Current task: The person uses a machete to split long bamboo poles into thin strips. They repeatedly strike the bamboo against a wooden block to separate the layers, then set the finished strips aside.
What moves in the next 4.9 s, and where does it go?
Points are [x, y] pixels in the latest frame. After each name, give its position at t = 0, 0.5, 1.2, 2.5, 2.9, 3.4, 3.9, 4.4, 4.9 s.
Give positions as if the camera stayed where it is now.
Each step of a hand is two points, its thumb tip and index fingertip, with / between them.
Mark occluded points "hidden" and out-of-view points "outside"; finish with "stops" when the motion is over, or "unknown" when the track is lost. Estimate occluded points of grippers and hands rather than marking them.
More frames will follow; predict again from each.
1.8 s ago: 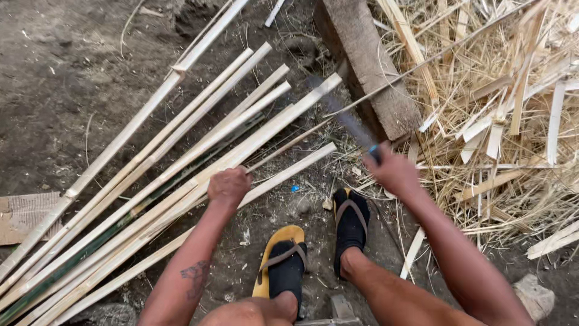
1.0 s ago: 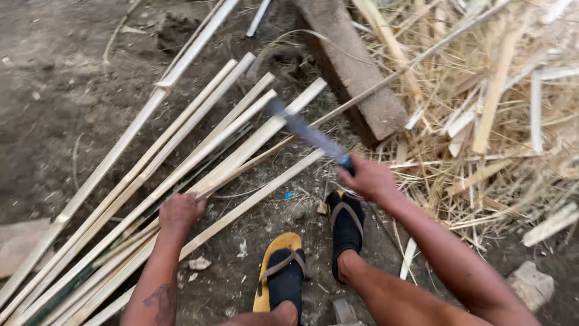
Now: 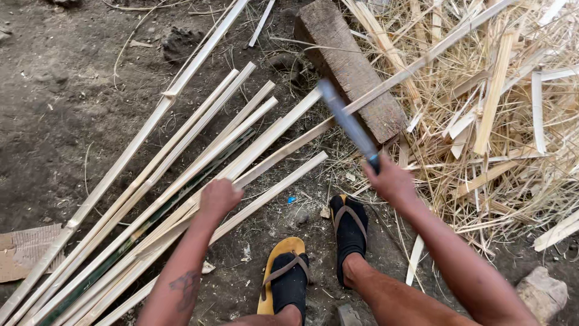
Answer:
machete with blue-black handle: [351, 129] [321, 151] [331, 137] [431, 86] [293, 159] [304, 149] [295, 170] [386, 95] [308, 164]
long thin bamboo strip: [303, 140] [311, 146] [302, 144] [307, 132] [302, 134] [300, 137] [301, 138] [313, 132] [317, 135]
left hand: [240, 193]/[229, 199] [263, 184]/[262, 182] [247, 192]/[246, 193] [205, 204]/[203, 205] [262, 172]/[259, 173] [266, 171]/[261, 175] [255, 183]/[248, 187] [288, 167]/[277, 161] [286, 172]/[285, 174]
right hand: [363, 166]/[379, 168] [338, 187]/[353, 183] [348, 171]/[363, 171] [429, 121]/[444, 126] [324, 188]/[339, 184] [328, 182]/[345, 183] [332, 192]/[344, 188] [395, 133]/[408, 138] [339, 191]/[352, 180]

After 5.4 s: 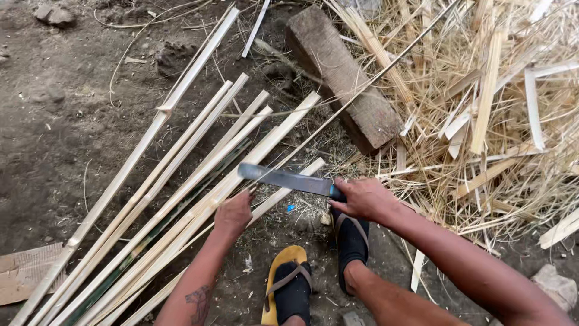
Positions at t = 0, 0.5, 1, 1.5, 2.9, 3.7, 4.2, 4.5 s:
machete with blue-black handle: [295, 182] [374, 118] [337, 133] [358, 120] [392, 102] [373, 126] [317, 164] [391, 103]
long thin bamboo strip: [299, 149] [305, 153] [304, 148] [287, 158] [277, 170] [285, 164] [293, 169] [281, 178]
left hand: [244, 200]/[242, 201] [274, 187]/[270, 171] [284, 164]/[281, 169] [262, 183]/[255, 187] [240, 202]/[231, 209] [272, 181]/[260, 185] [276, 191]/[274, 198] [252, 207]/[243, 212]
right hand: [334, 193]/[346, 187] [386, 156]/[400, 159] [354, 176]/[369, 170] [372, 157]/[386, 158] [398, 142]/[408, 150] [392, 167]/[410, 163] [344, 195]/[360, 190] [391, 139]/[409, 142]

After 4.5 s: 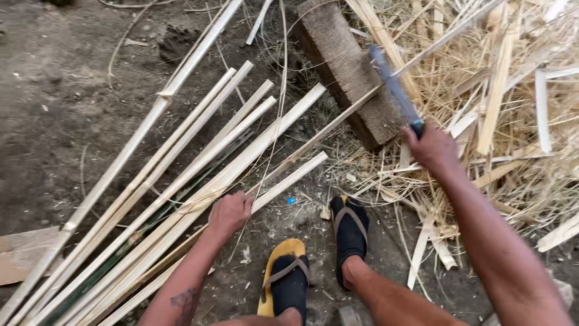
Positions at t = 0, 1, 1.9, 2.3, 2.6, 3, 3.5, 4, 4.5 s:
machete with blue-black handle: [396, 91] [347, 116] [318, 141] [415, 90] [313, 155] [411, 80] [369, 102] [363, 108] [403, 79]
long thin bamboo strip: [280, 168] [277, 158] [284, 157] [276, 170] [277, 165] [278, 159] [287, 142] [279, 156] [275, 155]
left hand: [251, 197]/[242, 202] [247, 185]/[240, 194] [268, 172]/[268, 174] [248, 194]/[241, 199] [257, 184]/[250, 194] [243, 193]/[233, 200] [303, 142]/[295, 152] [249, 186]/[242, 190] [250, 182]/[234, 192]
right hand: [395, 129]/[413, 132] [366, 154]/[381, 147] [340, 186]/[358, 175] [404, 134]/[419, 141] [347, 181]/[362, 172] [418, 119]/[437, 128] [379, 143]/[392, 151] [376, 147]/[395, 150] [413, 122]/[432, 126]

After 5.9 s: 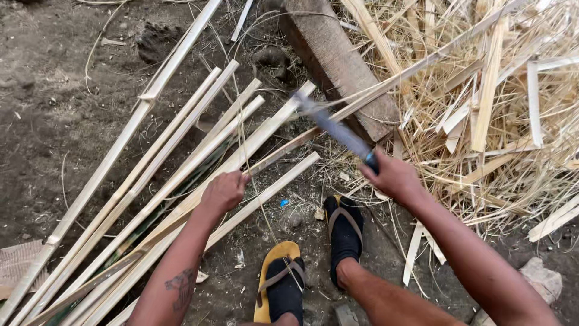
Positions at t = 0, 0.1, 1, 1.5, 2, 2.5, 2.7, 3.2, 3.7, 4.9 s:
machete with blue-black handle: [338, 132] [328, 146] [306, 167] [364, 112] [387, 104] [329, 148] [325, 146] [335, 140] [340, 141] [387, 106]
long thin bamboo strip: [270, 159] [270, 161] [279, 165] [268, 171] [259, 175] [276, 162] [279, 164] [275, 167] [261, 175] [250, 186]
left hand: [246, 179]/[238, 188] [240, 182]/[234, 192] [271, 166]/[268, 174] [253, 184]/[249, 191] [230, 198]/[217, 204] [271, 169]/[264, 169] [276, 172]/[271, 175] [270, 176]/[267, 180] [248, 188]/[241, 192] [245, 195]/[237, 201]
right hand: [362, 169]/[378, 164] [369, 179]/[384, 173] [339, 190]/[356, 187] [377, 152]/[395, 152] [404, 142]/[413, 149] [347, 184]/[365, 187] [343, 189]/[360, 183] [354, 178]/[370, 182] [360, 175]/[377, 170] [394, 146]/[409, 153]

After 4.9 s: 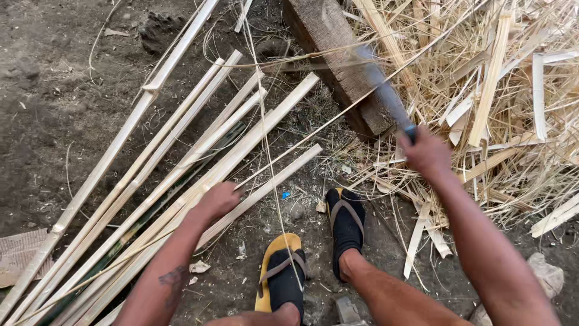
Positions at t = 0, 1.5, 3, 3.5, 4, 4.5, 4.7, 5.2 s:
machete with blue-black handle: [387, 96] [369, 123] [315, 171] [357, 127] [301, 171] [334, 134] [306, 173] [373, 122]
long thin bamboo strip: [249, 179] [269, 172] [248, 192] [251, 184] [252, 185] [254, 187] [250, 190] [241, 203]
left hand: [243, 189]/[236, 195] [292, 164]/[281, 163] [266, 181]/[261, 187] [274, 174]/[266, 181] [270, 175]/[269, 183] [273, 177]/[270, 180] [269, 179]/[267, 182] [272, 186]/[263, 188]
right hand: [395, 137]/[410, 144] [374, 167]/[388, 170] [352, 197]/[368, 188] [370, 170]/[385, 171] [343, 191]/[359, 186] [350, 178]/[369, 178] [345, 197]/[359, 186] [395, 172]/[412, 160]

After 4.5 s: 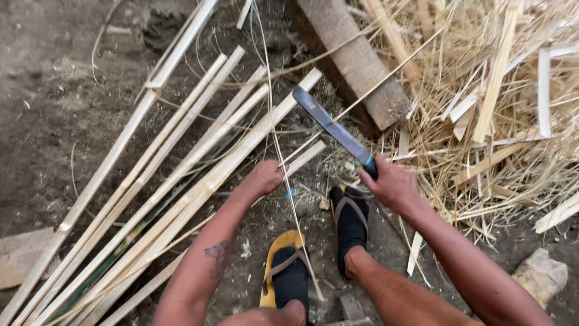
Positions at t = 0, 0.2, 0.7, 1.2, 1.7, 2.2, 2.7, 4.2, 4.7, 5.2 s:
machete with blue-black handle: [337, 132] [309, 170] [376, 121] [393, 119] [329, 152] [395, 100] [467, 84] [394, 105] [339, 142] [316, 166]
long thin bamboo strip: [257, 183] [253, 186] [244, 199] [260, 175] [257, 169] [255, 167] [230, 199] [236, 188] [231, 185] [229, 191]
left hand: [276, 173]/[273, 176] [272, 176]/[270, 178] [275, 183]/[265, 185] [288, 171]/[271, 178] [283, 159]/[277, 163] [276, 168]/[268, 174] [256, 187]/[243, 194] [251, 176]/[248, 182] [250, 179]/[244, 183] [252, 187]/[243, 187]
right hand: [352, 176]/[372, 176] [348, 194]/[362, 184] [397, 171]/[415, 159] [397, 171]/[416, 170] [353, 188]/[371, 185] [401, 149]/[416, 155] [467, 123]/[479, 136] [410, 150]/[421, 157] [371, 180]/[386, 176] [357, 190]/[371, 187]

